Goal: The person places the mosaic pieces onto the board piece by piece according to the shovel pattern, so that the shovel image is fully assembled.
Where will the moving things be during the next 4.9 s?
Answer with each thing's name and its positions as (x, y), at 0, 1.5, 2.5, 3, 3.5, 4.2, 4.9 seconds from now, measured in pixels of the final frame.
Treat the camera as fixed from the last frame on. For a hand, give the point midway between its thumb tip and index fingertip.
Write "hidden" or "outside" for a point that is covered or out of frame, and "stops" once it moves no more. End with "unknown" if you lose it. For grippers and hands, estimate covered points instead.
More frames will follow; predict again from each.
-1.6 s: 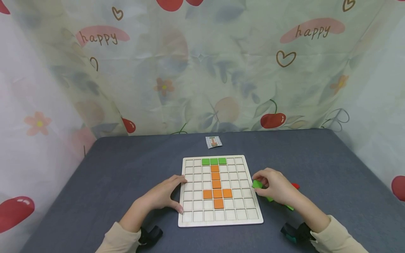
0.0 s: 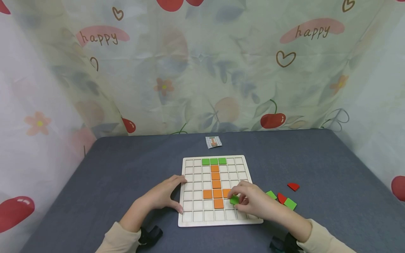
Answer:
green square tile: (271, 195) (271, 195) (271, 195) (271, 196) (270, 195) (253, 191) (239, 193)
right hand: (232, 200) (228, 200) (264, 194) (265, 196) (263, 194) (249, 190) (234, 194)

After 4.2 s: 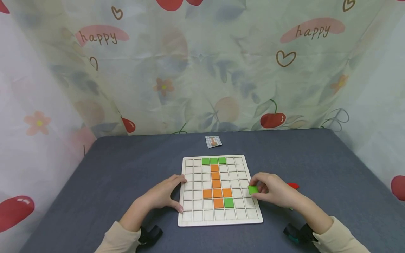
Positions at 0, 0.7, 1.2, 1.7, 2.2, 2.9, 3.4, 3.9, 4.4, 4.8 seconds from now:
green square tile: (253, 190) (239, 193) (230, 196) (222, 199) (214, 201) (208, 204) stops
right hand: (249, 189) (234, 194) (227, 196) (220, 198) (212, 199) (209, 201) (210, 199) (215, 195) (256, 189) (278, 196)

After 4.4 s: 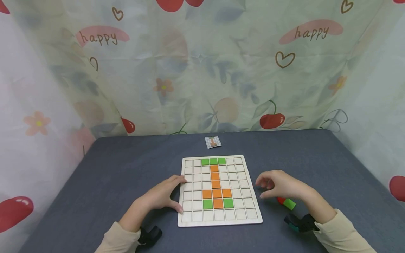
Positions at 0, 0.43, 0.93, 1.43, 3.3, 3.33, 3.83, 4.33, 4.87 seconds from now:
green square tile: (289, 204) (289, 204) (287, 202) (285, 192) (231, 208) (230, 209) (223, 213) (219, 214) (219, 215)
right hand: (255, 190) (278, 197) (282, 200) (280, 192) (229, 207) (229, 207) (223, 212) (220, 213) (223, 208)

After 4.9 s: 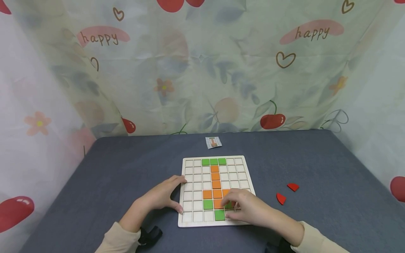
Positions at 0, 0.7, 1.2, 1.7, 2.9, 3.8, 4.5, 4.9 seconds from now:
red quarter-circle tile: (293, 187) (293, 186) (292, 186) (291, 183) (262, 187) (242, 198) (232, 211) (230, 213)
right hand: (224, 208) (273, 183) (287, 187) (286, 184) (255, 189) (240, 196) (233, 206) (231, 208)

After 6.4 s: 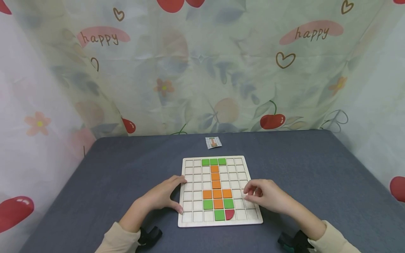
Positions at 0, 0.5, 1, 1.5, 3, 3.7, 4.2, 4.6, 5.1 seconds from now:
red quarter-circle tile: (281, 198) (281, 198) (279, 198) (275, 194) (236, 205) (223, 209) (213, 214) (210, 215) (209, 215)
right hand: (244, 195) (272, 193) (275, 196) (270, 194) (234, 203) (221, 210) (211, 214) stops

